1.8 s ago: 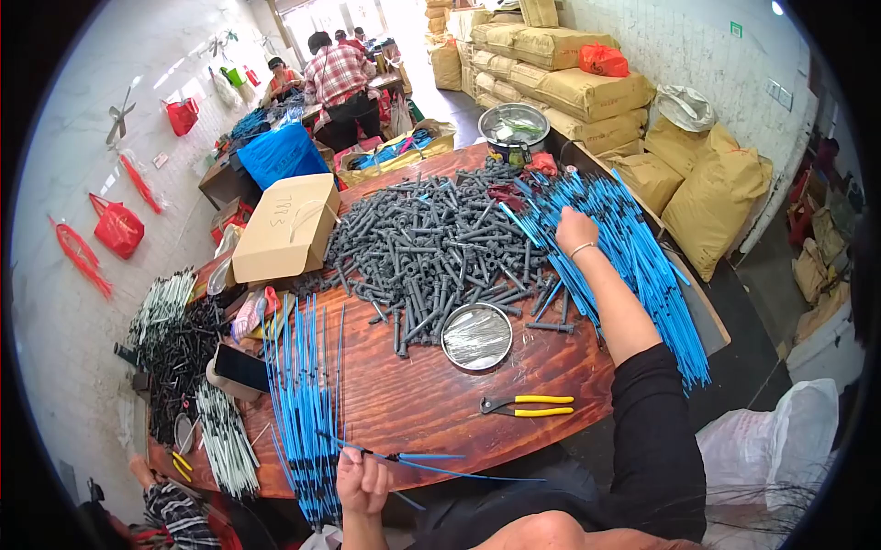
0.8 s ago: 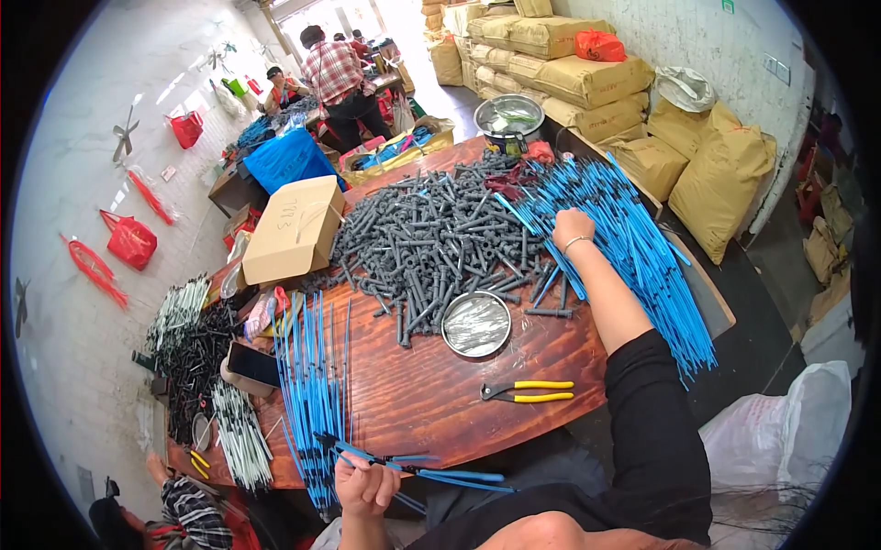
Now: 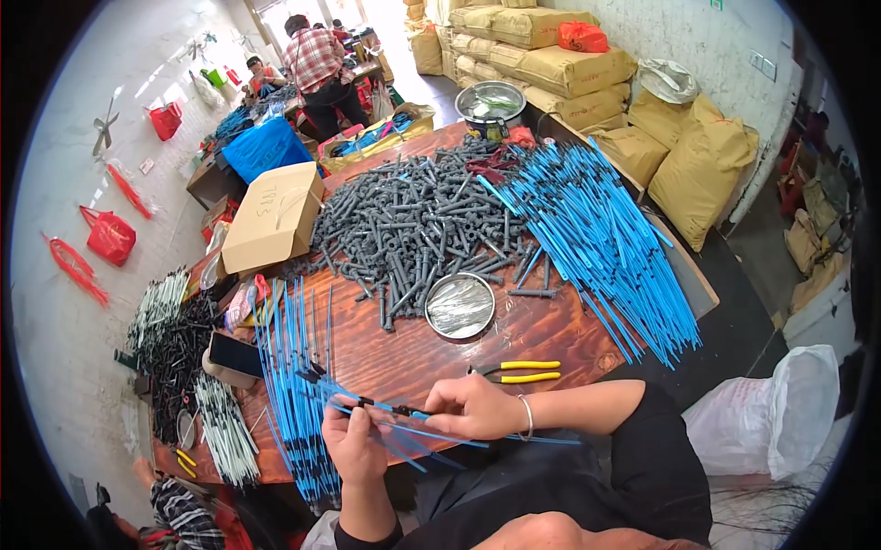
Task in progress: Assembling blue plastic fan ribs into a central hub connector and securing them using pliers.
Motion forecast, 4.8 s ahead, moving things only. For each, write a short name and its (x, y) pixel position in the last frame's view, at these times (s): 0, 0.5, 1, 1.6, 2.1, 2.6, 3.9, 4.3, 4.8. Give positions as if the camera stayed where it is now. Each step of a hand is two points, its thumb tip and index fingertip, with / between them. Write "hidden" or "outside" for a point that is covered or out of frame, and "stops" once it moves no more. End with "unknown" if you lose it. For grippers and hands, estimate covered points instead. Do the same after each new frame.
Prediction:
bundle of blue ribs with black joints: (385, 419) (375, 414) (367, 431) (354, 430) (377, 429) (363, 441) (376, 434) (383, 441) (361, 431)
left hand: (356, 409)/(355, 396) (353, 421)/(353, 411) (337, 427)/(333, 416) (331, 417)/(326, 404) (330, 419)/(326, 409) (320, 431)/(316, 420) (328, 424)/(326, 411) (360, 446)/(360, 434) (336, 429)/(335, 414)
right hand: (433, 418)/(434, 408) (543, 239)/(549, 237) (532, 214)/(539, 211) (499, 223)/(501, 231) (428, 436)/(427, 430) (524, 216)/(528, 219) (418, 444)/(418, 433) (552, 192)/(556, 199) (521, 180)/(521, 176)

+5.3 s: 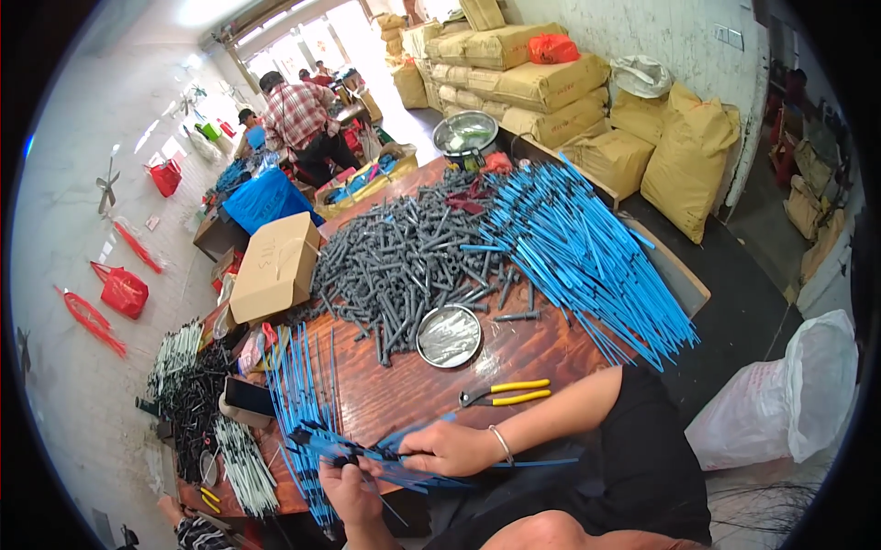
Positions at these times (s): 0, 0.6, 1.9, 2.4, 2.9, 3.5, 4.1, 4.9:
bundle of blue ribs with black joints: (372, 461) (384, 451) (402, 483) (436, 503) (405, 482) (391, 472) (378, 459) (388, 484)
left hand: (345, 464)/(344, 451) (379, 465)/(378, 461) (428, 510)/(424, 495) (442, 522)/(449, 511) (402, 503)/(402, 491) (402, 475)/(398, 463) (384, 462)/(384, 444) (391, 496)/(387, 484)
right hand: (411, 465)/(412, 460) (518, 245)/(520, 243) (445, 512)/(406, 480) (502, 283)/(499, 280) (515, 243)/(520, 241) (510, 221)/(514, 223) (423, 453)/(411, 445) (512, 260)/(517, 261)

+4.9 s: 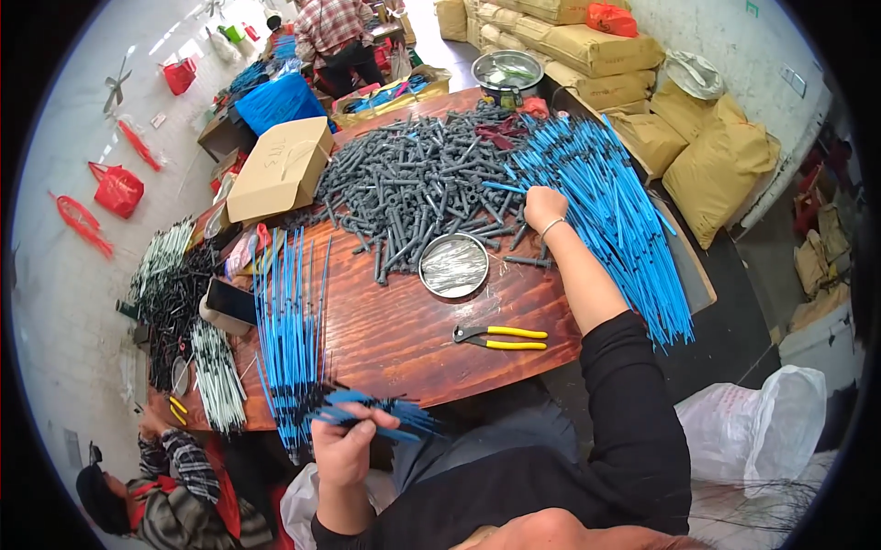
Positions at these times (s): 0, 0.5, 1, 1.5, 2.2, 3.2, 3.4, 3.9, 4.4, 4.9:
bundle of blue ribs with black joints: (369, 412) (357, 383) (345, 398) (354, 389) (352, 385) (489, 456) (499, 452) (453, 410) (448, 416) (433, 394)
single blue rib with black joints: hidden (511, 140) (557, 93) (557, 116) hidden hidden hidden hidden hidden hidden
left hand: (371, 427)/(368, 413) (314, 374)/(369, 356) (353, 401)/(353, 373) (370, 397)/(364, 362) (368, 387)/(360, 365) (473, 493)/(487, 490) (494, 492)/(503, 492) (463, 418)/(470, 412) (459, 426)/(467, 415) (445, 405)/(451, 389)
right hand: (531, 203)/(535, 205) (503, 149)/(512, 145) (548, 73)/(556, 76) (551, 113)/(559, 120) (559, 182)/(565, 182) (462, 436)/(455, 422) (471, 428)/(464, 416) (483, 354)/(486, 353) (460, 268)/(463, 265) (466, 379)/(452, 376)

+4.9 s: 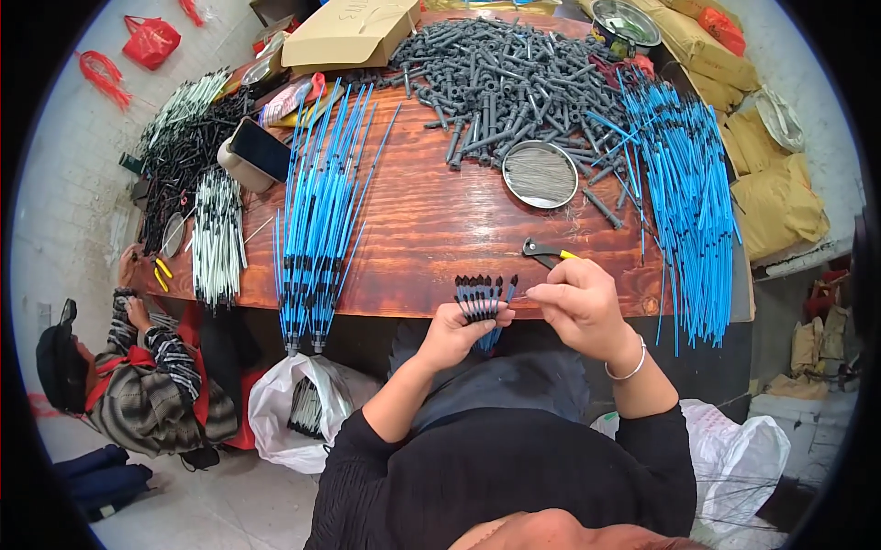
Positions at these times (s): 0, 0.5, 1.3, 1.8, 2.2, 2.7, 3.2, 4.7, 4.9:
thin metal wire: (520, 296) (514, 297) (504, 299) (495, 301) (491, 300) (487, 299) (488, 299) hidden hidden

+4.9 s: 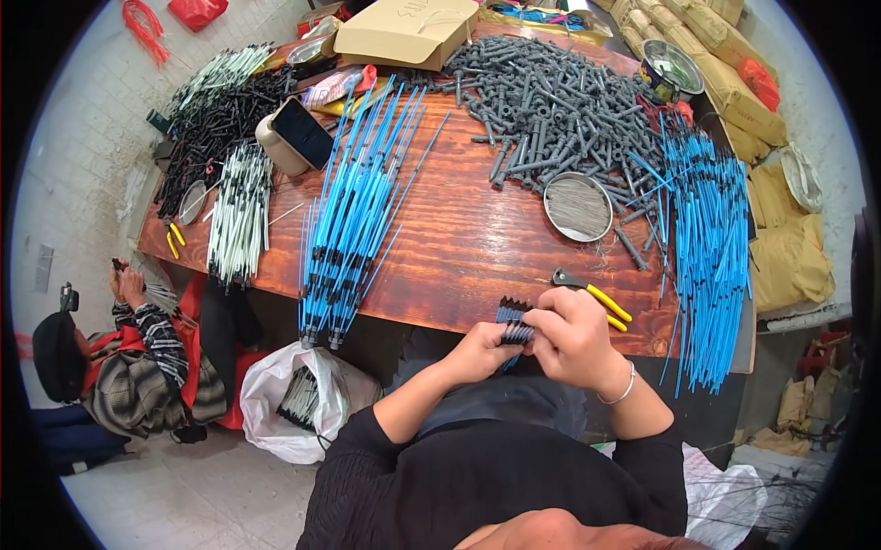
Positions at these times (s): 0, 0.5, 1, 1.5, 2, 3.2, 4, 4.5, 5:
bundle of blue ribs with black joints: (515, 327) (514, 335) (510, 375) (501, 352) (501, 341) (499, 376) (507, 338) stops
thin metal wire: hidden (526, 312) (514, 411) (508, 334) (502, 335) (508, 414) (508, 336) stops
thin metal wire: hidden hidden hidden hidden (577, 325) (608, 310) (549, 322) (540, 320) (534, 318)
left hand: (521, 352)/(530, 345) (496, 312)/(534, 337) (499, 379)/(528, 387) (492, 336)/(522, 351) (489, 331)/(521, 347) (497, 393)/(522, 384) (495, 333)/(523, 345) stops
right hand: (540, 334)/(529, 316) (570, 328)/(571, 311) (590, 209)/(594, 211) (585, 210)/(586, 208) (587, 326)/(573, 313) (621, 327)/(614, 304) (572, 337)/(558, 324) (569, 334)/(555, 324) (563, 333)/(558, 331)

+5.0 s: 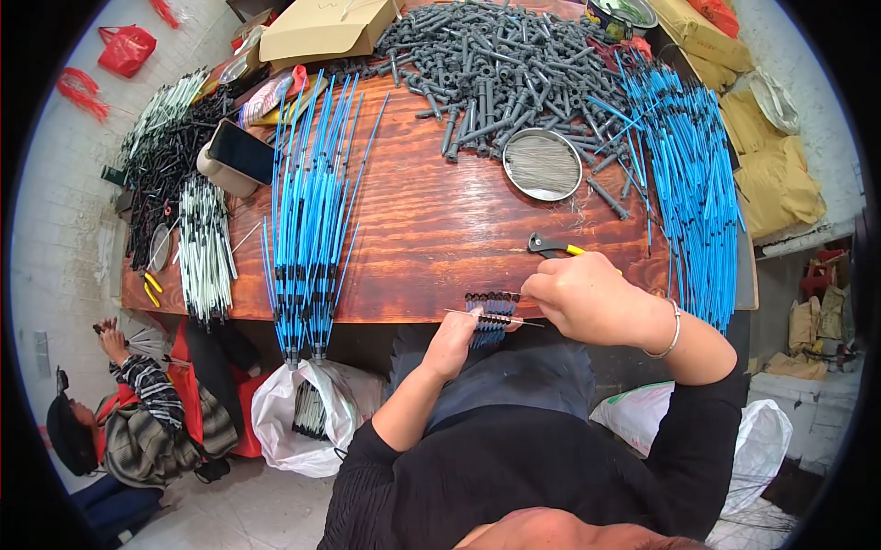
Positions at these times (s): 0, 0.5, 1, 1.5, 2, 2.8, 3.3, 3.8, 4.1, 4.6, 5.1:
bundle of blue ribs with black joints: (491, 318) (489, 319) (490, 320) (492, 320) (491, 321) (490, 322) (491, 318) (493, 317) (495, 317) (475, 383) (457, 434)
thin metal wire: (494, 318) (496, 320) (495, 321) (499, 321) (498, 321) (497, 322) (496, 319) (496, 315) (492, 312) (467, 430) (413, 533)
thin metal wire: (512, 294) (510, 294) (503, 294) (499, 294) (500, 297) (498, 298) (516, 295) (491, 290) (492, 290) (481, 406) (425, 525)
left hand: (480, 313)/(512, 317) (476, 311)/(510, 317) (480, 312)/(512, 322) (481, 310)/(513, 316) (477, 310)/(511, 315) (478, 310)/(512, 319) (473, 306)/(512, 320) (460, 294)/(512, 309) (469, 306)/(515, 315) (497, 394)/(508, 382) (464, 484)/(470, 476)
right hand: (546, 305)/(541, 303) (546, 303)/(546, 300) (532, 301)/(536, 296) (539, 305)/(513, 287) (546, 309)/(508, 293) (548, 310)/(535, 300) (561, 295)/(556, 288) (541, 295)/(540, 291) (543, 320)/(553, 309) (525, 361)/(514, 289) (525, 419)/(457, 341)

